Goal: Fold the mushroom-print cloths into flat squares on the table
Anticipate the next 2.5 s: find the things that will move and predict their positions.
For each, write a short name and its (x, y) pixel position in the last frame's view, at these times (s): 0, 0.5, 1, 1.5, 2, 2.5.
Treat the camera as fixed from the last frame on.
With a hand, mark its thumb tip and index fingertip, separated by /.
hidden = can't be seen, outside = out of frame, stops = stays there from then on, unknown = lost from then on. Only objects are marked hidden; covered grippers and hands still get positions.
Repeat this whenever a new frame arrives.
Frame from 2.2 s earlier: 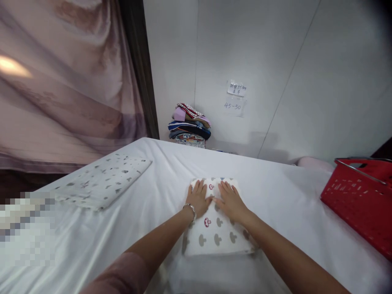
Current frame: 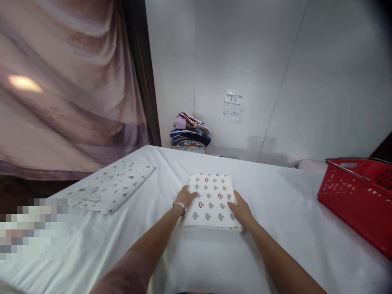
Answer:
right hand: (230, 201)/(234, 189) (233, 227)/(229, 212) (235, 231)/(228, 222) (236, 229)/(228, 221) (220, 218)/(216, 205) (209, 200)/(212, 188)

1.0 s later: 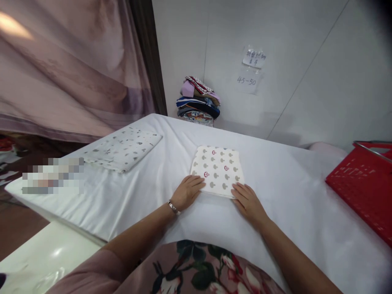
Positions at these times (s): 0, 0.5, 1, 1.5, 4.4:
cream mushroom-print cloth: (217, 170) (217, 170) (217, 170) (217, 170) (228, 177)
left hand: (200, 190)/(207, 185) (199, 189)/(206, 184) (217, 188)/(217, 175) (218, 191)/(218, 177) (218, 175)/(214, 179)
right hand: (237, 200)/(231, 191) (238, 198)/(230, 191) (224, 188)/(221, 176) (214, 171)/(218, 160) (243, 168)/(240, 155)

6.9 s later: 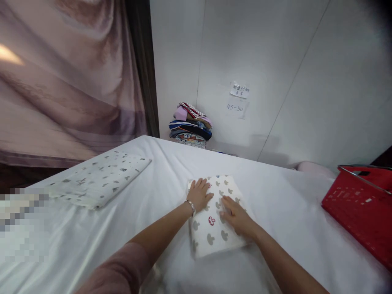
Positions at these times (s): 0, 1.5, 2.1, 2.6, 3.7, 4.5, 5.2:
cream mushroom-print cloth: (216, 211) (220, 211) (210, 197) (210, 197) (211, 197) (211, 198) (209, 201)
left hand: (211, 192)/(210, 183) (196, 191)/(189, 181) (211, 192)/(211, 188) (229, 234)/(231, 222) (228, 235)/(231, 222) (223, 228)/(228, 220) (227, 244)/(232, 222)
right hand: (221, 211)/(220, 197) (244, 209)/(244, 200) (236, 216)/(237, 207) (234, 226)/(229, 224) (233, 229)/(232, 229) (228, 233)/(230, 239) (231, 232)/(237, 237)

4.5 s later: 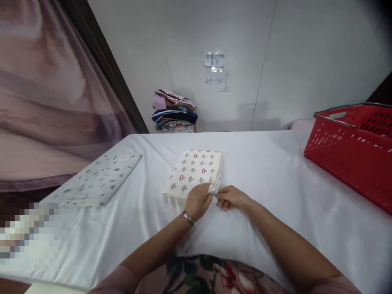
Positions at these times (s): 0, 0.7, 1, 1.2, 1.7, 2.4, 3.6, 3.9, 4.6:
cream mushroom-print cloth: (195, 173) (194, 176) (193, 173) (193, 173) (195, 175) (201, 178) (202, 179) (199, 177) (205, 184)
left hand: (209, 194)/(213, 187) (213, 205)/(215, 188) (207, 195)/(212, 184) (202, 187)/(205, 178) (209, 201)/(217, 191) (188, 185)/(183, 176) (192, 161)/(189, 156) (185, 165)/(179, 166) (187, 178)/(187, 180)
right hand: (215, 197)/(218, 201) (216, 195)/(222, 198) (215, 191)/(217, 195) (217, 186)/(214, 186) (221, 180)/(216, 182) (213, 187)/(223, 174) (208, 169)/(212, 160) (214, 176)/(224, 165) (218, 170)/(222, 174)

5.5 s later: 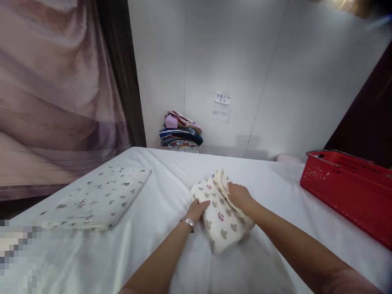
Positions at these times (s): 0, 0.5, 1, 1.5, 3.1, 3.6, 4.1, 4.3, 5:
cream mushroom-print cloth: (222, 212) (217, 212) (221, 201) (220, 199) (206, 201) (202, 202) (204, 205) (199, 204) (201, 202)
left hand: (211, 201)/(207, 200) (210, 201)/(206, 198) (217, 207)/(215, 204) (216, 203)/(217, 203) (190, 199)/(181, 189) (186, 199)/(179, 186) (216, 213)/(212, 201) (228, 232)/(221, 213) (215, 220)/(218, 218)
right hand: (232, 194)/(229, 190) (214, 209)/(214, 198) (210, 217)/(221, 189) (215, 214)/(224, 189) unknown

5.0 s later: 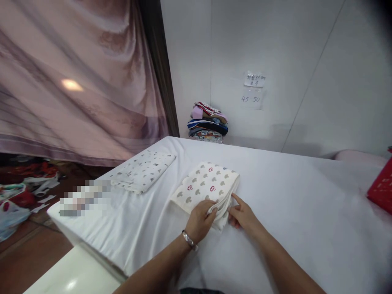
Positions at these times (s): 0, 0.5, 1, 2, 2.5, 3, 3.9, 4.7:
left hand: (215, 208)/(220, 208) (214, 205)/(219, 206) (214, 219)/(223, 212) (212, 215)/(220, 206) (213, 219)/(221, 208) (211, 213)/(217, 204) (215, 218)/(221, 204) (211, 211)/(218, 205)
right hand: (227, 207)/(231, 194) (227, 205)/(228, 210) (225, 210)/(228, 217) (225, 211)/(230, 221) (223, 209)/(229, 217) (227, 208)/(228, 215) (224, 207)/(229, 215) (234, 202)/(233, 202)

